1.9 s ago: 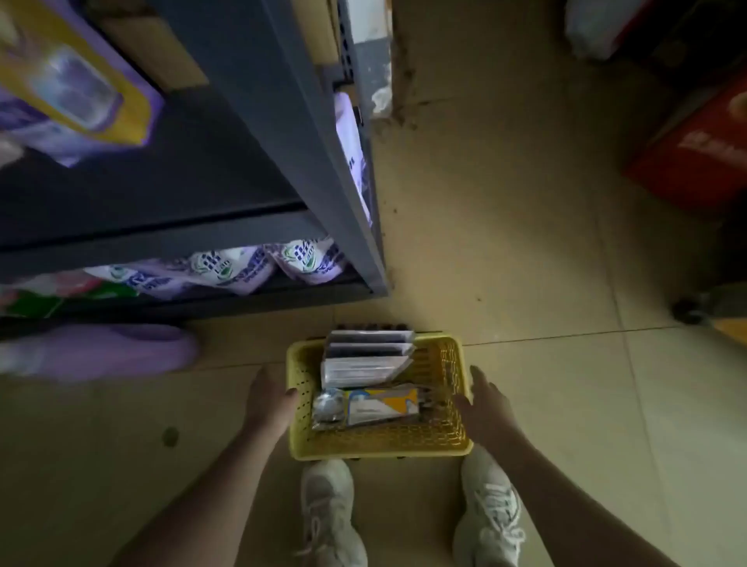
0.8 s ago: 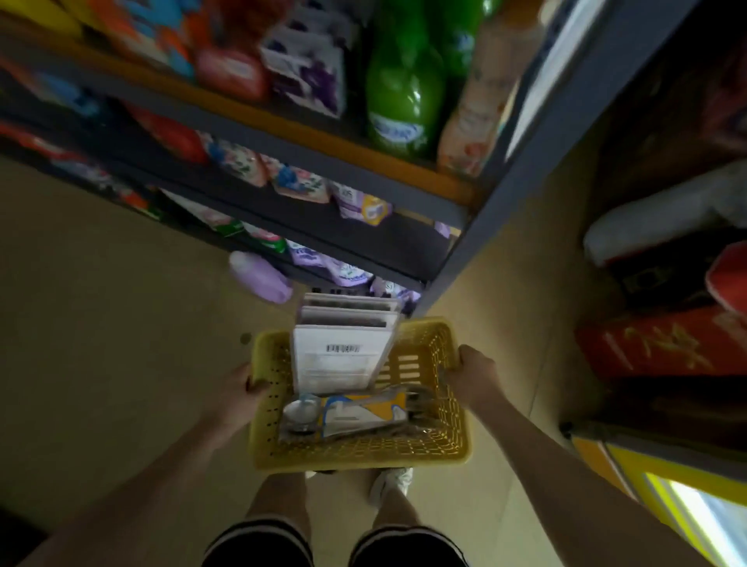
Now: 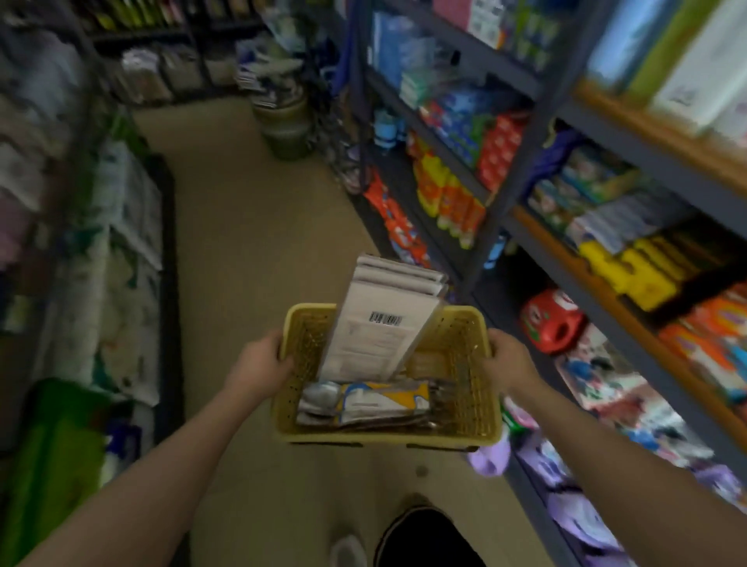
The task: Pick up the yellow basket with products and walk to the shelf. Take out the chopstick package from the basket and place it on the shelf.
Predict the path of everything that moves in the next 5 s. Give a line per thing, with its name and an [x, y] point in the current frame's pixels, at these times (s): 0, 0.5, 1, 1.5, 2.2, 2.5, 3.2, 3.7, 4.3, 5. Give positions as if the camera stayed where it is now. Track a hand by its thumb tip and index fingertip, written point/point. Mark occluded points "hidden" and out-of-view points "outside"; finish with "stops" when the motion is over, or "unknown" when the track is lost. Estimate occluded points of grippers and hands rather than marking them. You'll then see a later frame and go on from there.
yellow plastic basket: [388, 376] [307, 208] [255, 124] [244, 71] [245, 34] [254, 25] [277, 54] [280, 51] [276, 37] [276, 37]
reddish-brown chopstick packages: [376, 332] [376, 332] [376, 332] [376, 332] [376, 332] [376, 332] [376, 332] [376, 332] [269, 19] [269, 25]
dark brown chopstick packages: [399, 272] [399, 272] [399, 272] [399, 272] [399, 272] [399, 272] [399, 272] [297, 16] [279, 16] [274, 24]
left hand: [294, 352]/[292, 342] [240, 201]/[238, 197] [204, 121]/[204, 120] [204, 61]/[205, 62] [214, 18]/[216, 22] [230, 4]/[232, 7] [264, 33]/[261, 25] [269, 35]/[268, 32] [269, 19]/[282, 16] [264, 26]/[277, 26]
right hand: [463, 349]/[470, 358] [359, 180]/[359, 181] [295, 107]/[292, 102] [275, 58]/[274, 57] [270, 26]/[271, 29] [277, 19]/[277, 22] [288, 48]/[289, 51] [291, 19]/[303, 16] [273, 13]/[285, 15] [281, 16]/[281, 23]

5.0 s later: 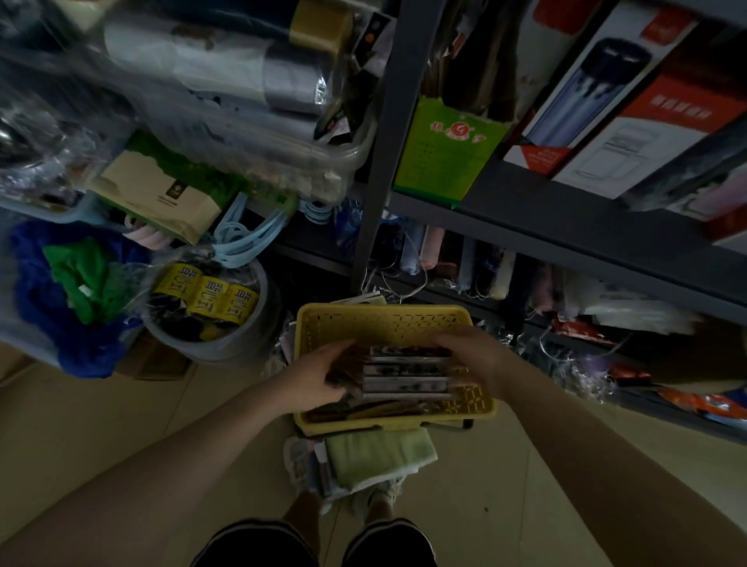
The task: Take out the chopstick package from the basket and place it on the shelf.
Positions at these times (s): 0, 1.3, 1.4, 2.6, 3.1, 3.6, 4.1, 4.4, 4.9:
reddish-brown chopstick packages: [397, 383] [350, 391] [350, 395] outside outside outside outside outside outside
dark brown chopstick packages: [403, 360] [440, 370] [443, 371] outside outside outside outside outside hidden
left hand: [353, 388]/[361, 337] [341, 375]/[339, 377] [341, 373]/[339, 379] outside outside outside outside outside [455, 426]/[463, 409]
right hand: [423, 332]/[421, 341] [462, 362]/[471, 388] [472, 359]/[480, 379] outside outside outside outside outside [598, 400]/[573, 402]

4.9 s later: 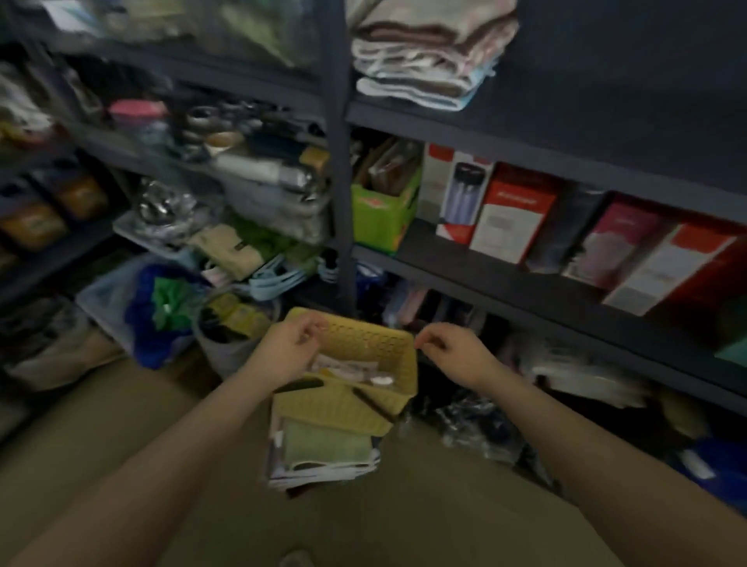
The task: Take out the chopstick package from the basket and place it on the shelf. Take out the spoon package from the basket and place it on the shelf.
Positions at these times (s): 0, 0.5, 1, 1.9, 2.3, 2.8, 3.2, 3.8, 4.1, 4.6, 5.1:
yellow spoon package: hidden hidden hidden hidden hidden hidden [322, 283] [441, 80] [545, 52] [534, 69] [514, 70]
bunch of yellow spoon packages: [353, 372] [353, 372] [314, 391] [350, 365] [349, 377] [352, 386] [373, 350] [591, 108] [643, 103] [595, 82] [570, 78]
left hand: [321, 329]/[332, 326] [301, 346]/[300, 352] [276, 382]/[268, 399] [303, 384]/[312, 378] [308, 398]/[318, 375] [305, 371]/[310, 371] [311, 281]/[306, 284] [401, 100]/[405, 102] [509, 73]/[519, 73] [515, 97]/[517, 95] [406, 194]/[417, 193]
right hand: [422, 341]/[413, 346] [367, 365]/[361, 367] [329, 374]/[330, 367] [374, 345]/[371, 342] [387, 356]/[385, 347] [365, 388]/[377, 370] [385, 367]/[400, 362] [556, 131]/[565, 141] [629, 91]/[626, 92] [599, 57]/[577, 84] [441, 187]/[428, 199]

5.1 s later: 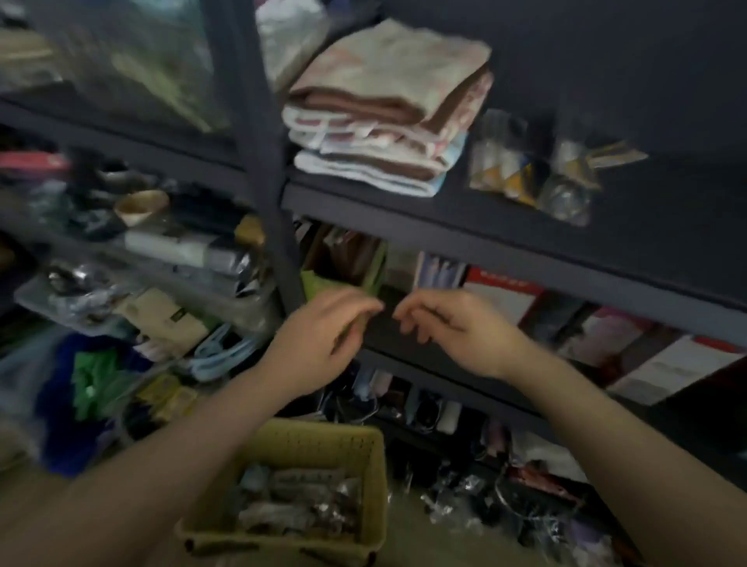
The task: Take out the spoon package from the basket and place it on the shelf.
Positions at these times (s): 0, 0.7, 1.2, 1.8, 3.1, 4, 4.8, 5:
blue-topped clear spoon packages: hidden [291, 483] [301, 435] [299, 444] [313, 382] [584, 142] [553, 141] [553, 141]
yellow spoon packages: hidden hidden [305, 490] [317, 498] [300, 451] [472, 54] [512, 164] [512, 164]
left hand: [363, 321]/[378, 309] [247, 460]/[258, 454] [264, 540]/[279, 518] [277, 525]/[284, 493] [259, 463]/[259, 471] [451, 147]/[458, 162] [494, 209]/[507, 191] [328, 385]/[343, 381]
right hand: [409, 306]/[394, 318] [307, 513]/[318, 476] [324, 458]/[333, 464] [332, 457]/[335, 466] [326, 415]/[333, 430] [564, 154]/[562, 151] [543, 210]/[523, 210] [367, 369]/[367, 378]

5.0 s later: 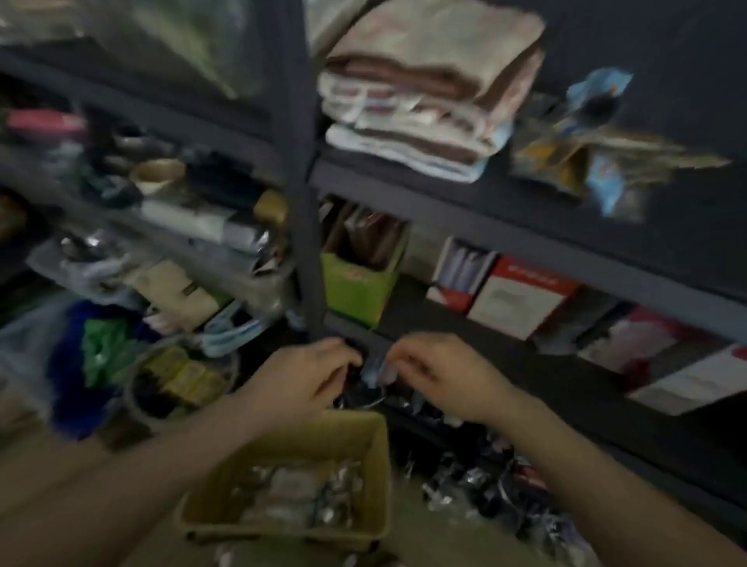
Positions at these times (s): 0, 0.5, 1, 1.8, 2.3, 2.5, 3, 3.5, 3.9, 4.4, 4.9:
yellow spoon package: hidden hidden [290, 507] [302, 504] [285, 398] [328, 320] [515, 141] [600, 115] [585, 120] stops
bunch of yellow spoon packages: hidden [289, 473] [295, 480] [318, 456] [341, 367] [423, 263] [655, 114] [674, 145] [678, 140] hidden hidden
yellow spoon package: hidden hidden hidden hidden [297, 495] [297, 495] [297, 495] [297, 495] [297, 495] [297, 495] [294, 512]
left hand: [350, 372]/[364, 369] [270, 460]/[277, 454] [261, 516]/[269, 492] [273, 521]/[274, 518] [256, 398]/[261, 399] [281, 335]/[280, 343] [441, 194]/[464, 196] [611, 97]/[624, 101] [507, 251]/[505, 234] [252, 419]/[261, 410] [248, 431]/[262, 427]
right hand: [391, 359]/[390, 368] [319, 495]/[321, 459] [317, 497]/[321, 460] [363, 463]/[362, 463] [392, 384]/[398, 402] [458, 316]/[457, 340] [637, 169]/[635, 160] [645, 152]/[661, 156] [527, 260]/[521, 265] [316, 476]/[318, 477] [321, 495]/[319, 501]

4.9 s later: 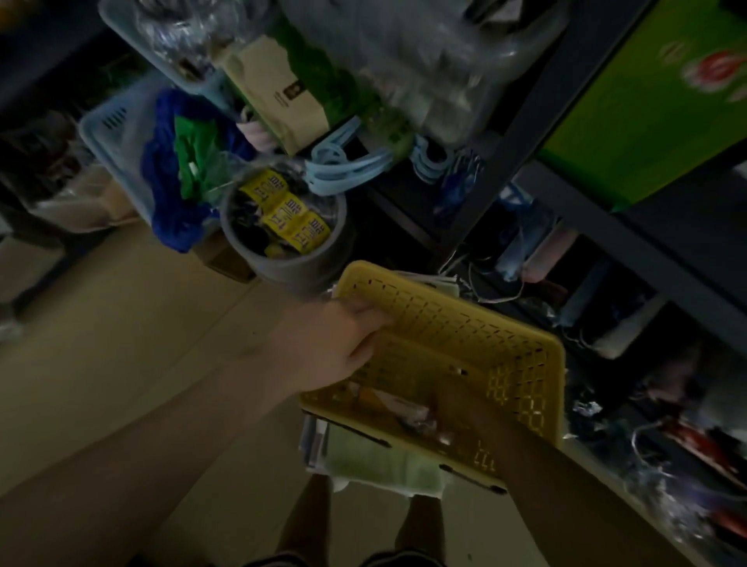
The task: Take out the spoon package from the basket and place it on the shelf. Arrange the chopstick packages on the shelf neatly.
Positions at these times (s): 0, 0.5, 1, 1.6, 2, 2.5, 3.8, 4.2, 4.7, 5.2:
yellow spoon package: [399, 409] outside hidden hidden hidden hidden hidden hidden hidden hidden
left hand: [380, 332]/[393, 325] outside unknown
right hand: [429, 399]/[423, 401] outside unknown

